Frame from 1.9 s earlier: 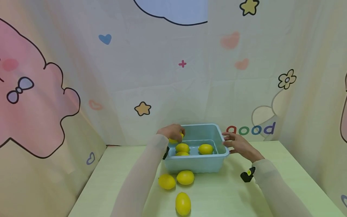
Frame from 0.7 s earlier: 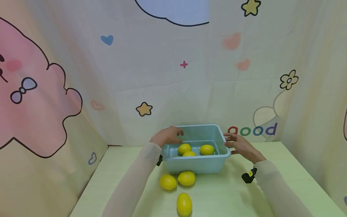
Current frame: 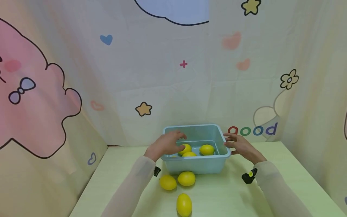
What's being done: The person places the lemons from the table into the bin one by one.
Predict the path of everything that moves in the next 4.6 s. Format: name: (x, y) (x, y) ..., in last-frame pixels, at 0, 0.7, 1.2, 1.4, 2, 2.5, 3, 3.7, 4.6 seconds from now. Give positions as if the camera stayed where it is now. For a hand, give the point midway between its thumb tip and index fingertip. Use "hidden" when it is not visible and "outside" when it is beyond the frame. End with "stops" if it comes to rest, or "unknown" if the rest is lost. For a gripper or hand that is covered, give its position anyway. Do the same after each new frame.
left hand: (187, 142) (190, 152) (191, 159) (191, 163) (193, 183) (194, 197) (194, 202) (193, 208) (187, 198)

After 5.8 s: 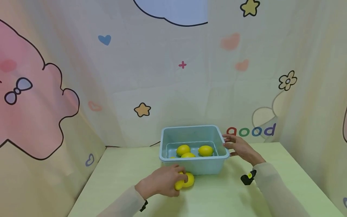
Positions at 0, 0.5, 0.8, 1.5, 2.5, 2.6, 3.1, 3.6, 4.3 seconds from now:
yellow lemon: (179, 183) (180, 173) (178, 167) (176, 150) (179, 133) (179, 132) (180, 126) (178, 124) (178, 128)
left hand: (184, 181) (184, 173) (183, 167) (182, 151) (184, 136) (184, 135) (185, 128) (184, 127) (183, 130)

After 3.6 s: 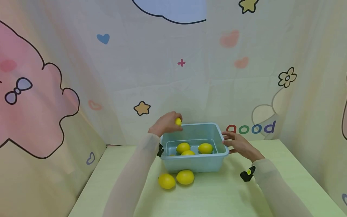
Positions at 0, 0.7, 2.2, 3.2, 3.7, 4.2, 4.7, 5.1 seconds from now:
yellow lemon: (178, 122) (177, 126) (176, 134) (173, 151) stops
left hand: (183, 125) (183, 129) (182, 137) (183, 139) (183, 135) (184, 136) (185, 138) (186, 142)

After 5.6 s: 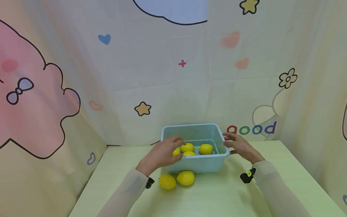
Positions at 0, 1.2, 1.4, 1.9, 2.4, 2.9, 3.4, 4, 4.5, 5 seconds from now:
yellow lemon: (168, 181) (168, 181) (168, 181) (169, 182) (170, 183) (170, 186) (171, 189) (169, 189) (170, 181) (171, 174)
left hand: (185, 147) (182, 170) (180, 172) (177, 176) (176, 179) (176, 183) (175, 186) (172, 187) (175, 178) (176, 171)

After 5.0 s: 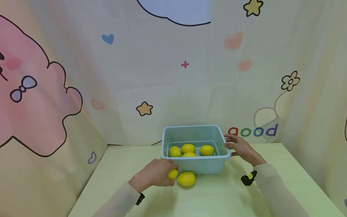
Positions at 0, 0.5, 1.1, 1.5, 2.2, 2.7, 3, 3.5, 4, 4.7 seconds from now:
yellow lemon: (172, 174) (172, 164) (174, 153) (176, 146) (181, 137) (184, 135) (184, 135) (184, 133) (185, 132) (188, 134)
left hand: (176, 172) (177, 162) (179, 152) (181, 146) (186, 138) (189, 136) (189, 136) (188, 134) (189, 134) (192, 135)

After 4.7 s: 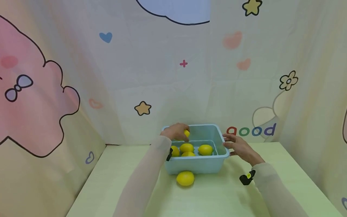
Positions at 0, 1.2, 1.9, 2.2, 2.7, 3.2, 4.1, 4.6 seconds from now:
yellow lemon: (187, 133) (187, 154) stops
left hand: (190, 134) (189, 137) (190, 135) (192, 135) (192, 142) (189, 152) (188, 181) (190, 196)

